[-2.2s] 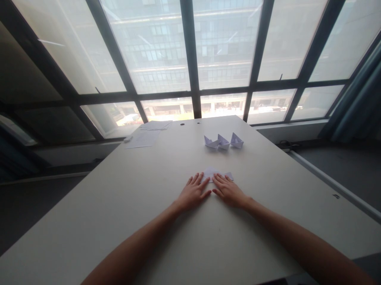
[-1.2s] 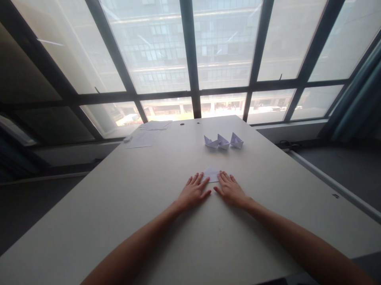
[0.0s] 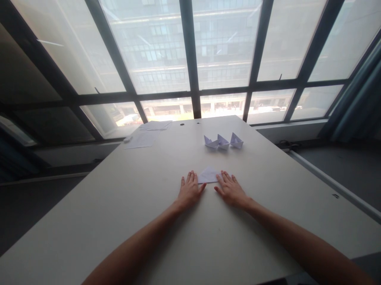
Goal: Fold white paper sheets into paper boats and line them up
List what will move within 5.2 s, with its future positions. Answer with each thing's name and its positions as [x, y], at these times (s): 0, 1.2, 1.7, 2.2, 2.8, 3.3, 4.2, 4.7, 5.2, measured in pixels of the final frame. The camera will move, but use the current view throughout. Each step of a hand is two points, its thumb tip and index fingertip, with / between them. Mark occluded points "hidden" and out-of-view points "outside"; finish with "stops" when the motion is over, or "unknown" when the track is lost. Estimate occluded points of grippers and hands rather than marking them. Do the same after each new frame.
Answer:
partly folded white paper sheet: [208, 177] [206, 179] [210, 174] [208, 177] [209, 189] [206, 183] [213, 176] stops
left hand: [205, 183]/[197, 173] [199, 183]/[203, 175] [200, 177]/[205, 167] [202, 174]/[201, 164] [205, 176]/[208, 177] [199, 170]/[204, 172] [209, 181]/[207, 169] [213, 188]/[211, 187] [213, 187]/[211, 189]
right hand: [215, 187]/[217, 175] [215, 188]/[212, 181] [218, 177]/[221, 165] [219, 176]/[216, 169] [222, 181]/[216, 182] [215, 181]/[211, 176] [216, 182]/[218, 184] [217, 181]/[217, 182] [215, 188]/[213, 182]

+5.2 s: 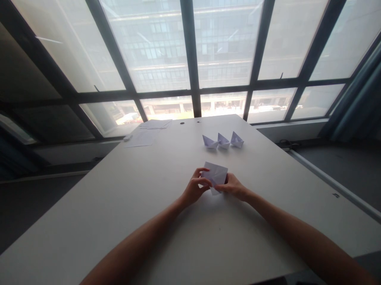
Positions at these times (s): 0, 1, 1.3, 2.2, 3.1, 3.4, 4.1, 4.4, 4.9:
partly folded white paper sheet: [214, 176] [213, 174] [215, 175] [212, 178] [211, 196] [211, 196] [213, 182] [212, 175] [213, 182]
left hand: [213, 186]/[211, 188] [209, 181]/[210, 178] [214, 189]/[218, 179] [207, 177]/[210, 180] [212, 182]/[210, 187] [212, 182]/[211, 186] [210, 183]/[212, 182] [209, 183]/[208, 187] [211, 182]/[212, 182]
right hand: [215, 187]/[213, 181] [217, 181]/[217, 181] [218, 180]/[216, 173] [220, 174]/[219, 173] [213, 183]/[215, 185] [214, 184]/[215, 186] [219, 180]/[219, 181] [220, 180]/[219, 183] [217, 182]/[217, 181]

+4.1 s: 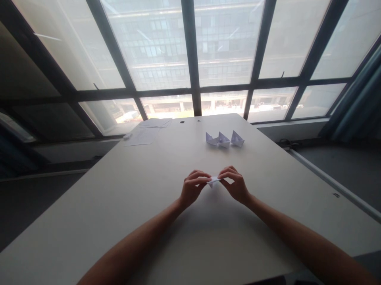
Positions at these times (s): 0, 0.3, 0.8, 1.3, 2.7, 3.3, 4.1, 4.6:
partly folded white paper sheet: [213, 181] [212, 174] [213, 181] [215, 197] [214, 201] [214, 201] [217, 198] [217, 198]
left hand: [209, 182]/[212, 182] [208, 183]/[208, 186] [211, 181]/[212, 181] [212, 179]/[216, 180] [208, 182]/[209, 185] [205, 181]/[207, 183] [211, 189]/[216, 181] [213, 190]/[213, 178]
right hand: [219, 179]/[219, 181] [220, 179]/[219, 182] [217, 181]/[216, 180] [216, 183]/[216, 186] [215, 189]/[212, 187] [217, 191]/[208, 194] [217, 187]/[214, 182] [216, 187]/[215, 182]

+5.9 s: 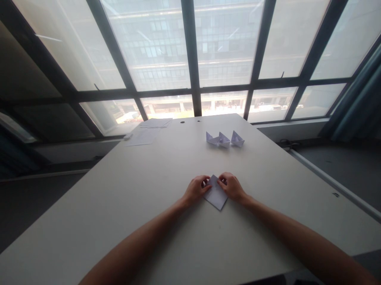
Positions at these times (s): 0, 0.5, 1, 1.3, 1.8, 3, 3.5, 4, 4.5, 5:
partly folded white paper sheet: [216, 194] [216, 194] [216, 192] [217, 187] [213, 186] [213, 186] stops
left hand: [210, 186]/[212, 180] [210, 185]/[212, 179] [210, 186]/[212, 178] [209, 185]/[211, 179] [205, 183]/[212, 184] [209, 189]/[214, 183] [214, 191]/[212, 176] [204, 184]/[197, 173] [212, 190]/[216, 179] [215, 191]/[212, 175]
right hand: [219, 181]/[219, 182] [218, 183]/[218, 182] [219, 180]/[220, 182] [220, 177]/[220, 179] [223, 188]/[219, 189] [219, 188]/[221, 192] [214, 189]/[214, 176] [221, 181]/[222, 171] [218, 183]/[219, 171] [214, 188]/[213, 175]

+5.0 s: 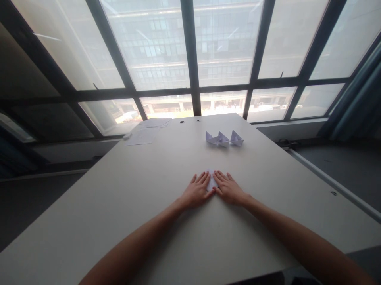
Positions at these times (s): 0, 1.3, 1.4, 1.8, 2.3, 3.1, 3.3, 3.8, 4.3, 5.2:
left hand: [215, 190]/[212, 175] [214, 192]/[211, 174] [212, 189]/[211, 175] [207, 178]/[208, 179] [211, 186]/[214, 176] [212, 192]/[210, 176] unknown
right hand: [214, 188]/[213, 174] [214, 188]/[213, 176] [215, 186]/[214, 178] [217, 178]/[217, 179] [220, 178]/[215, 180] [214, 190]/[220, 176] [218, 186]/[226, 174] [215, 188]/[212, 175] [214, 188]/[216, 174] [216, 189]/[211, 176]

